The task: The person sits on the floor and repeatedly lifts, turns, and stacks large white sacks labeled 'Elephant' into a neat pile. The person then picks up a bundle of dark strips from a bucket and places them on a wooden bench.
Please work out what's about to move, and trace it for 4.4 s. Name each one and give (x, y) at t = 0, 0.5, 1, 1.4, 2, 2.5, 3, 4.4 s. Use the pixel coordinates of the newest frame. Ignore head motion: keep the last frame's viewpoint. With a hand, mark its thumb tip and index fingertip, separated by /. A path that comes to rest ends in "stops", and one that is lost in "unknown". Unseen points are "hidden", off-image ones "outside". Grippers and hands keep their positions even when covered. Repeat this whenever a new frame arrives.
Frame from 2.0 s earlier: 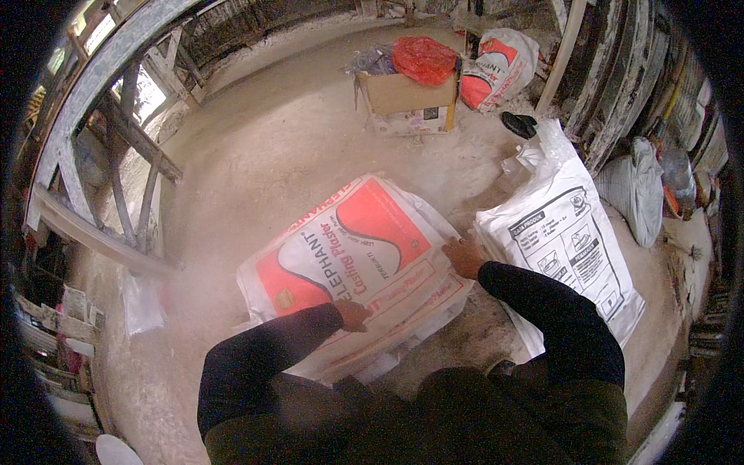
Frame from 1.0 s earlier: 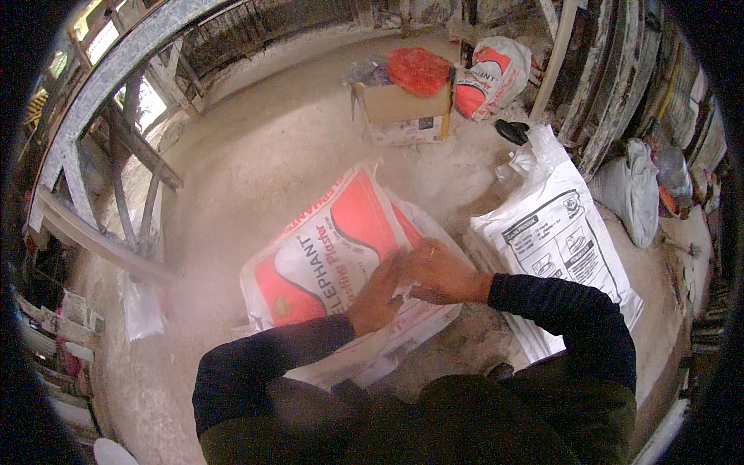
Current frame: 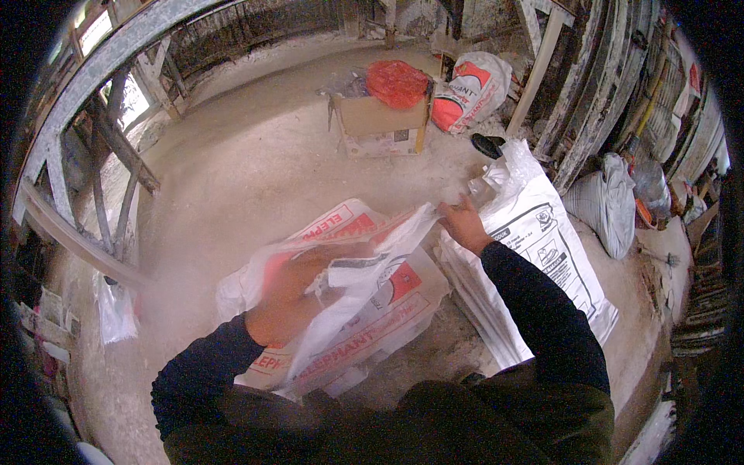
white Elephant plaster sack with red print: (355, 279) (362, 282) (346, 281) (344, 278) (346, 289) (341, 292) (339, 296) (347, 160)
left hand: (341, 300)/(361, 252) (320, 274)/(322, 250) (278, 256)/(278, 251) (282, 253)/(289, 245) (296, 272)/(302, 256) (293, 268)/(298, 253) (297, 271)/(302, 258) (302, 325)/(313, 320)
right hand: (443, 221)/(441, 207) (463, 219)/(458, 210) (467, 215)/(463, 209) (464, 224)/(456, 209) (428, 240)/(435, 206) (428, 240)/(434, 213) (427, 240)/(434, 215) (512, 156)/(511, 161)

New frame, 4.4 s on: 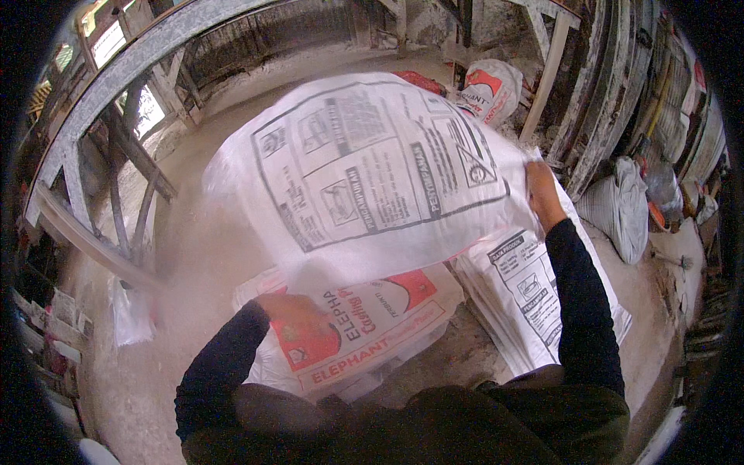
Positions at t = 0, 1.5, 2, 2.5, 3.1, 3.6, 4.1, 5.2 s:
white Elephant plaster sack with red print: (366, 172) (393, 241) (395, 257) (385, 264) (386, 266) (384, 263) (427, 204) (558, 289)
left hand: (321, 331)/(331, 327) (276, 305)/(269, 299) (297, 333)/(288, 314) (268, 327)/(271, 323) (278, 337)/(277, 329) (267, 330)/(268, 327) (226, 261)/(227, 253) (455, 259)/(454, 250)
right hand: (526, 166)/(525, 170) (527, 272)/(520, 264) (506, 303)/(513, 306) (509, 310)/(506, 305) (496, 266)/(496, 267) (497, 240)/(503, 248) (536, 146)/(537, 146) (598, 390)/(599, 389)

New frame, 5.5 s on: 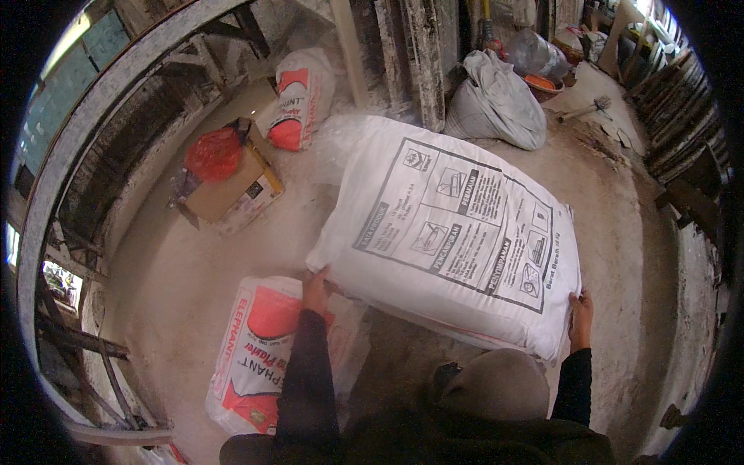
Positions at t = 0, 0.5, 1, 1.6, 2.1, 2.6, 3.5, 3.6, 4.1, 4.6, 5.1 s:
white Elephant plaster sack with red print: (453, 230) (447, 225) (449, 225) (427, 227) stops
white Elephant plaster sack with red print: (267, 355) (267, 355) (267, 355) (267, 355) (267, 355) (267, 355) (267, 355) (267, 355) (267, 355) (231, 342) (150, 330)
left hand: (326, 266)/(325, 261) (330, 267)/(323, 262) (376, 275)/(343, 254) (390, 275)/(365, 252) (434, 285)/(419, 257) (453, 296)/(447, 270) (439, 306)/(438, 287) (412, 316)/(408, 299) (350, 354)/(336, 337) (248, 344)/(248, 334) (88, 359)/(83, 355)
right hand: (571, 294)/(573, 285) (570, 287)/(586, 270) (499, 215)/(510, 192) (487, 233)/(500, 212) (410, 177)/(420, 142) (381, 182)/(393, 158) (388, 185)/(399, 165) (389, 180)/(399, 161) (337, 274)/(319, 258) (296, 305)/(276, 284) (207, 285)/(187, 245)

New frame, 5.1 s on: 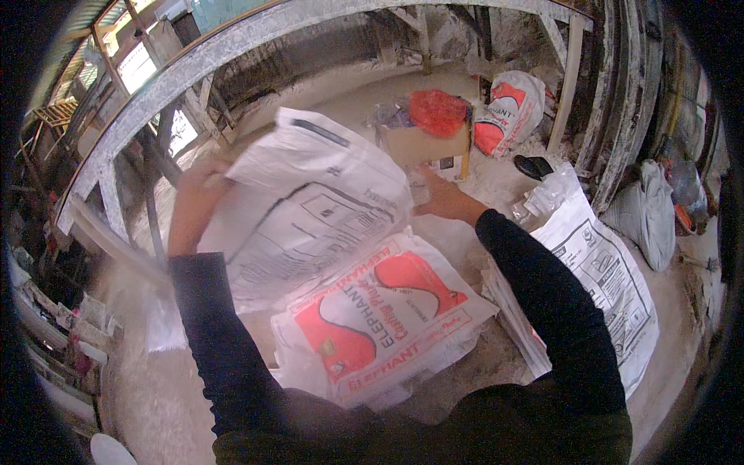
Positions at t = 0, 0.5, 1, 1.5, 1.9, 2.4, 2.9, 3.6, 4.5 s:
white Elephant plaster sack with red print: (305, 209) (305, 193) (337, 173) (407, 187) (418, 195) (427, 186) (439, 181) (428, 183) (485, 99)
left hand: (232, 184)/(230, 175) (265, 164)/(234, 143) (403, 251)/(394, 211) (368, 241)/(362, 205) (355, 249)/(352, 226) (346, 244)/(334, 235) (332, 236)/(327, 229) (304, 224)/(299, 220) (325, 122)/(316, 113)
right hand: (415, 211)/(416, 167) (411, 215)/(414, 197) (419, 192)/(424, 195) (421, 189)/(423, 190) (438, 196)/(435, 174) (483, 130)/(472, 128) (517, 129)/(516, 128) (522, 136)/(519, 133) (696, 114)/(688, 98)

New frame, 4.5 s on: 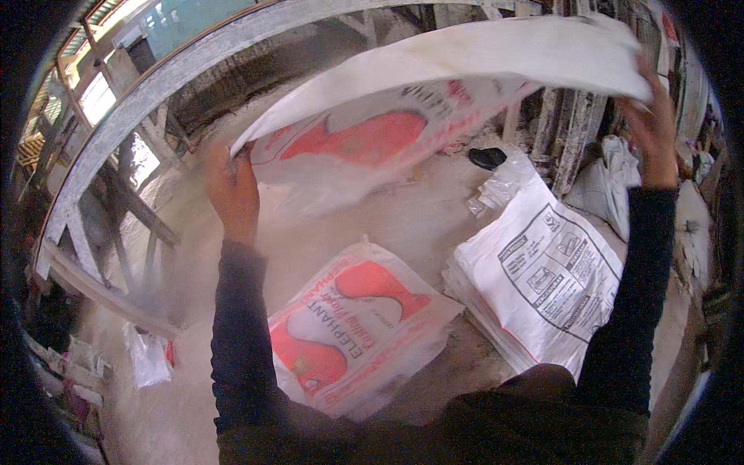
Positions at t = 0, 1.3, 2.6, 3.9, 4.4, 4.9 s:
white Elephant plaster sack with red print: (413, 99) (574, 286) (555, 278) stops
left hand: (256, 146)/(247, 138) (469, 279)/(495, 265) (507, 301)/(504, 269) (499, 297)/(497, 273) (425, 356)/(419, 331) (428, 352)/(422, 332)
right hand: (658, 83)/(648, 67) (592, 397)/(610, 387) (589, 329)/(610, 317) (574, 351)/(585, 328) (516, 227)/(529, 202) (517, 234)/(529, 210)

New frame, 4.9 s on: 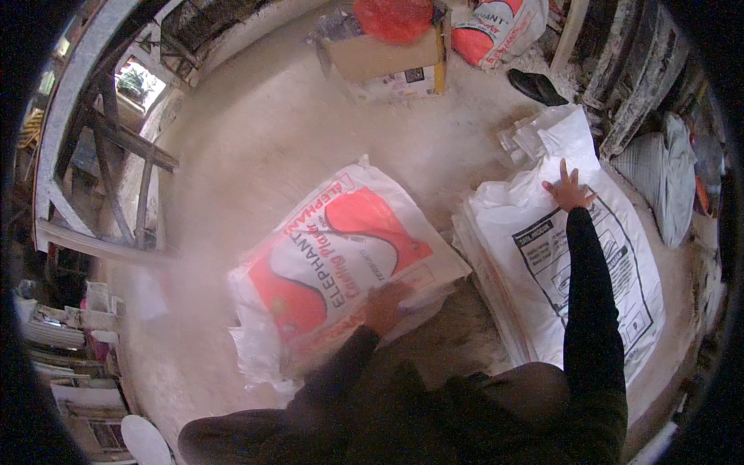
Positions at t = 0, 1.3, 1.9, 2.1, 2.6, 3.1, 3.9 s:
white Elephant plaster sack with red print: (339, 258) (244, 240) (191, 227) (228, 175) (327, 159) (441, 124) (591, 271)
left hand: (414, 312)/(411, 287) (166, 264)/(155, 236) (63, 206)/(47, 197) (179, 208)/(136, 190) (340, 282)/(334, 257) (275, 232)/(271, 221) (496, 228)/(498, 204)
right hand: (544, 184)/(564, 159) (342, 204)/(336, 170) (316, 186)/(320, 161) (329, 119)/(339, 100) (385, 55)/(388, 47) (634, 47)/outside (591, 408)/(602, 399)

